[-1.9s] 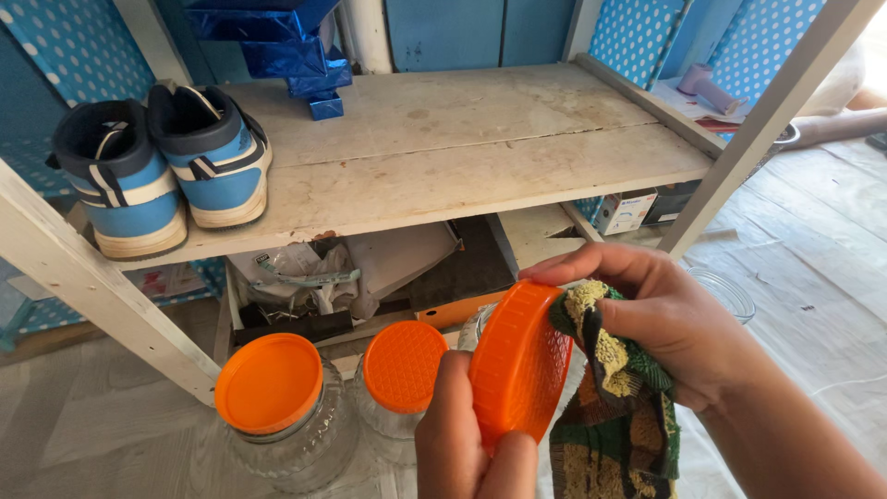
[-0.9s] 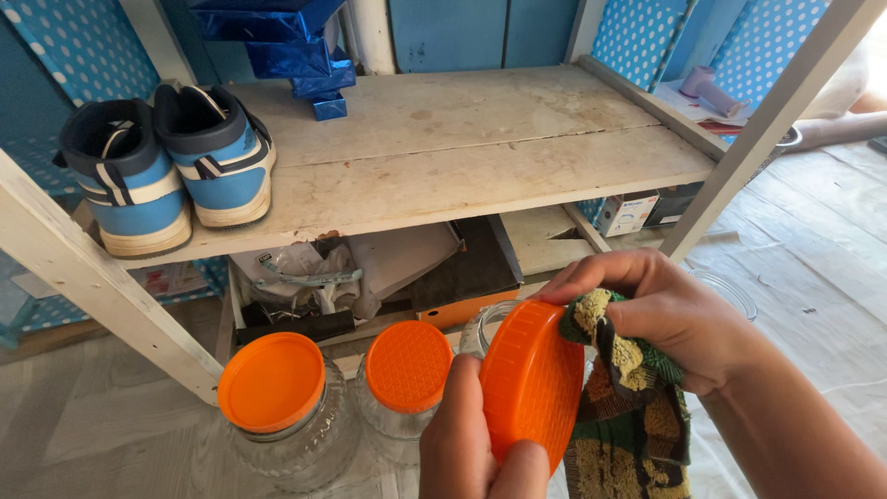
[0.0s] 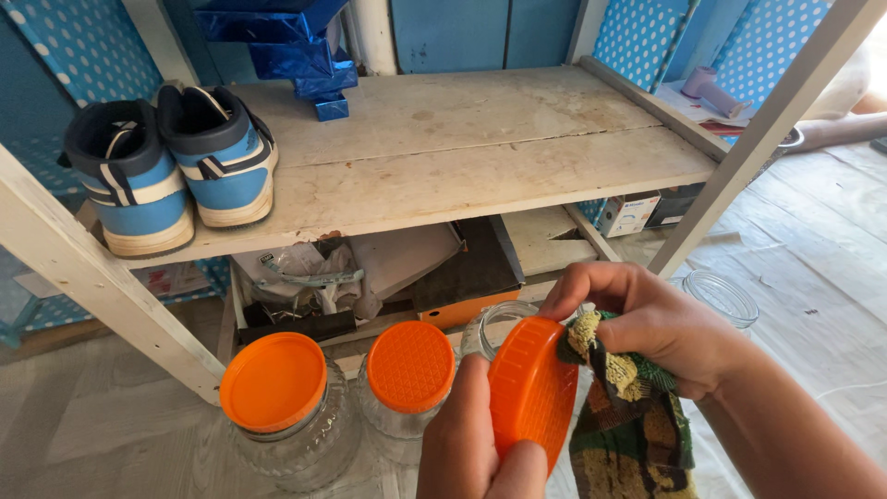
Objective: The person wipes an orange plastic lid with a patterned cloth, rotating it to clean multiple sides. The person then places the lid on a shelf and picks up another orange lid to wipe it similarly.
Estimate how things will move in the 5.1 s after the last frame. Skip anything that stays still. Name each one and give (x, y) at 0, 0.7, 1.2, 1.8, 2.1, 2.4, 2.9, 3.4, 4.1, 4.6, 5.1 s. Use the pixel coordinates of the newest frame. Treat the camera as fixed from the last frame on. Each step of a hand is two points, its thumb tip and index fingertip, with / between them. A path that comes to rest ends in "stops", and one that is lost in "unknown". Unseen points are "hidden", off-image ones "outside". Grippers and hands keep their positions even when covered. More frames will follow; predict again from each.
orange plastic lid: (532, 396) (529, 400) (520, 403) (486, 376) (438, 346) (433, 346) (467, 371) (495, 381) (468, 388) (462, 372) (456, 369)
green and yellow patterned cloth: (629, 409) (622, 394) (653, 394) (651, 401) (599, 410) (587, 408) (596, 401) (581, 394) (582, 401) (586, 401) (576, 403)
left hand: (503, 449)/(505, 394) (506, 433)/(507, 364) (448, 432)/(471, 348) (417, 436)/(427, 326) (398, 426)/(370, 337) (391, 418)/(364, 344) (475, 442)/(426, 372) (534, 458)/(465, 396) (521, 441)/(447, 401) (494, 439)/(417, 412) (479, 445)/(422, 407)
right hand: (590, 341)/(562, 315) (584, 307)/(552, 305) (600, 302)/(562, 310) (609, 332)/(558, 296) (581, 344)/(523, 305) (570, 330)/(516, 303) (581, 317)/(516, 313) (564, 314)/(511, 310) (556, 320)/(504, 310) (562, 312)/(510, 299) (546, 306)/(492, 298)

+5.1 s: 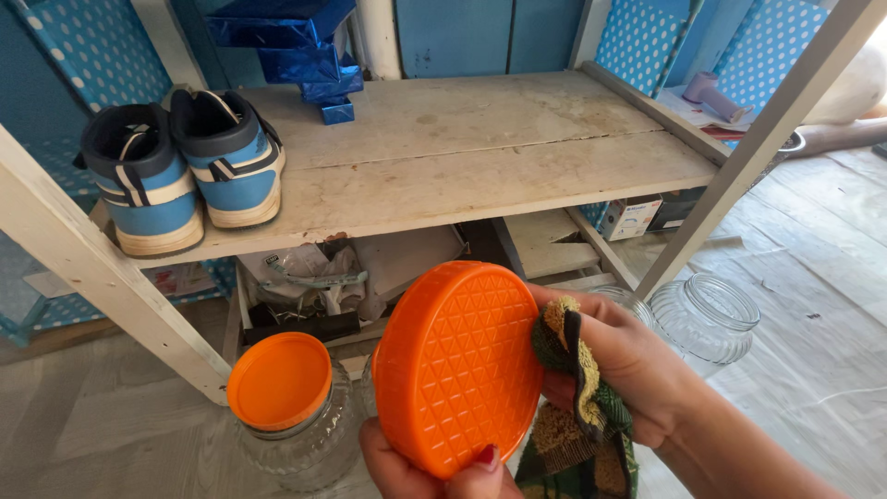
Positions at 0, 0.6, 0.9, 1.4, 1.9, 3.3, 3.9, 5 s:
orange plastic lid: (460, 370) (455, 360) (465, 367) (457, 355) (466, 348) (473, 386) hidden hidden
green and yellow patterned cloth: (579, 405) (561, 402) (552, 399) (598, 384) (590, 420) (570, 361) (479, 393) (517, 371)
left hand: (483, 446)/(426, 409) (472, 443)/(416, 388) (495, 445)/(440, 409) (416, 411)/(399, 363) (399, 411)/(397, 322) (420, 356)/(418, 396) (424, 382)/(474, 398) (399, 359)/(436, 423)
right hand: (549, 308)/(495, 300) (542, 314)/(499, 301) (564, 324)/(521, 298) (584, 274)/(531, 279) (573, 356)/(538, 329) (573, 283)/(564, 286) (523, 368)/(478, 345) (485, 389)/(509, 380)

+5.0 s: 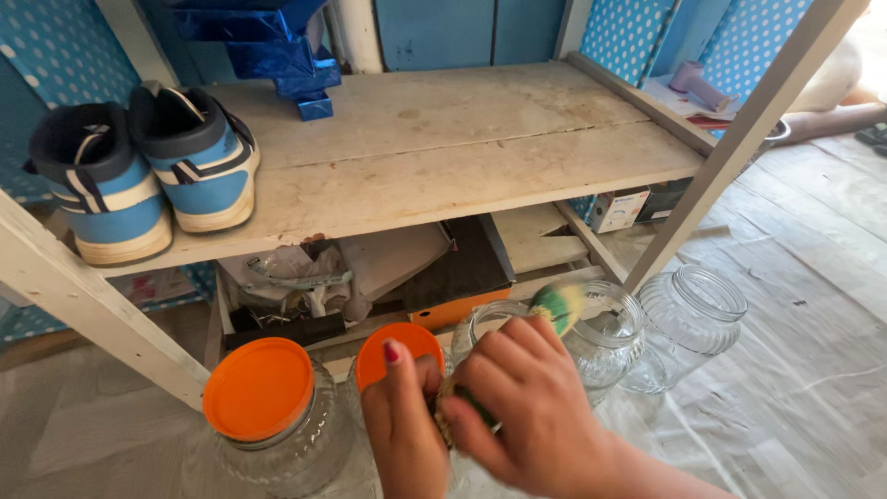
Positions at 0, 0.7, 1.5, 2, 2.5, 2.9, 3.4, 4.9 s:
orange plastic lid: hidden (465, 355) (452, 373) (446, 381) (482, 357) (483, 349) (527, 331) (471, 337)
green and yellow patterned cloth: (506, 367) (509, 409) (492, 373) (499, 414) (516, 424) (514, 414) (523, 418) (559, 339)
left hand: (385, 357)/(425, 421) (410, 370)/(417, 305) (407, 366)/(433, 299) (437, 364)/(475, 339) (475, 364)/(464, 311) (508, 360)/(508, 330) (532, 392)/(522, 329) (390, 344)/(418, 289)
right hand: (473, 386)/(498, 376) (519, 303)/(496, 309) (422, 400)/(429, 316) (443, 358)/(440, 320) (512, 302)/(480, 305) (507, 325)/(501, 289) (560, 268)/(531, 276) (584, 256)/(571, 249)

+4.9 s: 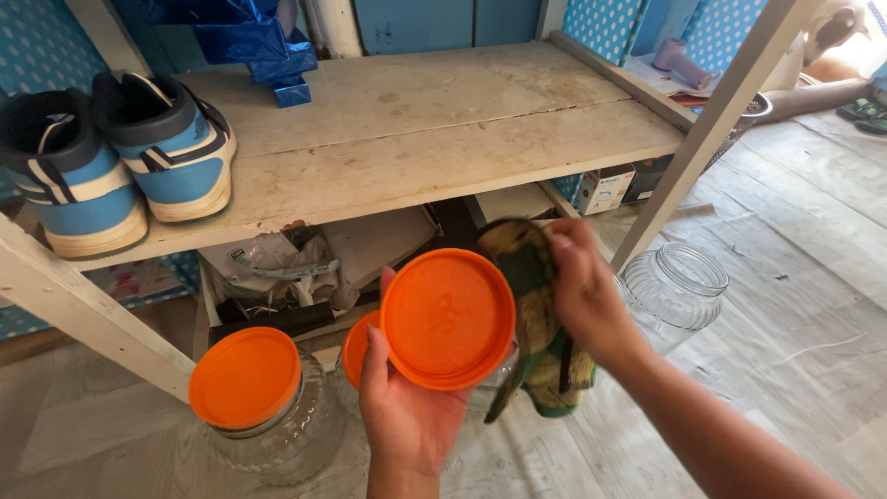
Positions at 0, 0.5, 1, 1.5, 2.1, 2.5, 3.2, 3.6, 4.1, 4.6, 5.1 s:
orange plastic lid: (448, 319) (452, 324) (464, 339) (449, 350) (450, 337) (463, 339) (452, 342) (461, 351) (425, 352) (441, 347) (460, 351)
green and yellow patterned cloth: (538, 319) (428, 306) (574, 322) (570, 345) (478, 301) (524, 456) (564, 338) (598, 402) (539, 439) (528, 403) (480, 348)
left hand: (365, 329)/(394, 273) (381, 336)/(400, 276) (398, 331)/(428, 272) (377, 340)/(412, 285) (392, 331)/(413, 278) (433, 344)/(433, 282) (369, 341)/(412, 288) (372, 348)/(419, 280) (352, 360)/(384, 281) (360, 345)/(404, 276) (382, 336)/(433, 283)
right hand: (561, 234)/(549, 228) (458, 364)/(419, 339) (475, 353)/(435, 318) (449, 374)/(409, 343) (479, 342)/(462, 287) (475, 387)/(483, 393) (577, 248)/(572, 229) (552, 312)/(533, 281) (507, 388)/(454, 379) (481, 360)/(463, 330) (463, 351)/(448, 333)

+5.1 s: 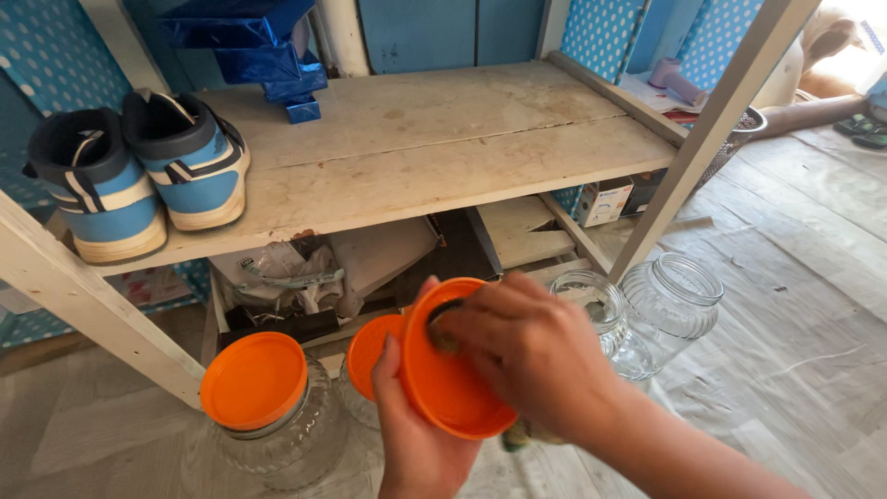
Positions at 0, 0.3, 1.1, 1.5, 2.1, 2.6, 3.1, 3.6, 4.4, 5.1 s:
orange plastic lid: (460, 358) (454, 360) (447, 353) (489, 381) (457, 345) (489, 336) (466, 354) (494, 368) (469, 209) (308, 160)
green and yellow patterned cloth: (478, 353) (537, 413) (512, 452) (541, 273) (528, 448) (532, 408) (500, 377) (498, 289) (548, 338) (489, 312)
left hand: (384, 343)/(433, 292) (380, 345)/(429, 289) (379, 339)/(437, 320) (419, 336)/(489, 312) (442, 339)/(434, 289) (502, 372)/(469, 299) (423, 340)/(439, 291) (436, 319)/(492, 309) (486, 281)/(494, 194) (298, 152)/(259, 149)
right hand: (462, 357)/(448, 338) (470, 350)/(460, 330) (465, 419)/(450, 406) (487, 345)/(461, 325) (478, 375)/(471, 389) (515, 299)/(493, 309) (498, 384)/(488, 373) (511, 329)/(483, 309) (524, 203)/(510, 217) (511, 210)/(482, 205)

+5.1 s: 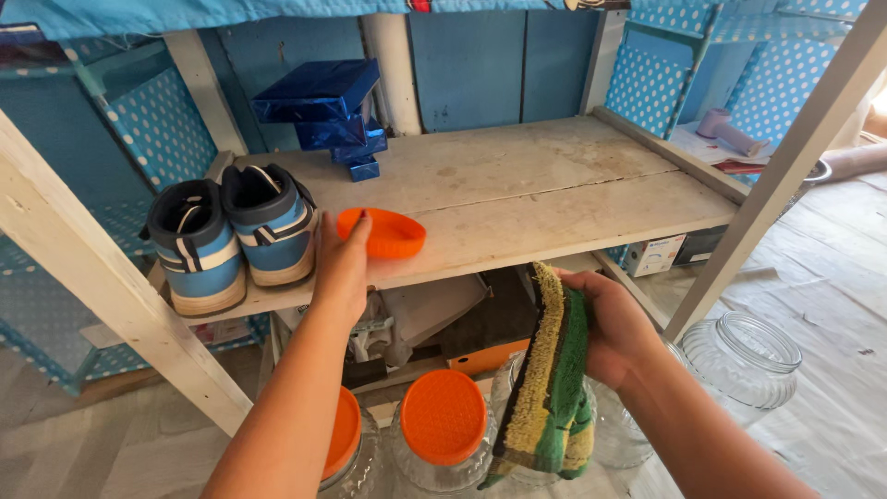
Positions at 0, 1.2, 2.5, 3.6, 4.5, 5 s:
green and yellow patterned cloth: (546, 377) (571, 392) (512, 364) (551, 449) (575, 380) (546, 445)
orange plastic lid: (443, 416) (454, 408) (530, 365) (521, 352) (526, 375) (511, 351)
left hand: (365, 219)/(329, 214) (479, 444)/(479, 368) (466, 282)/(538, 300) (510, 330)/(512, 259) (487, 280)/(547, 317) (509, 318)/(507, 260)
right hand: (567, 276)/(537, 270) (584, 312)/(583, 284) (528, 414)/(480, 366) (548, 344)/(512, 325) (573, 337)/(527, 309) (544, 371)/(508, 347)

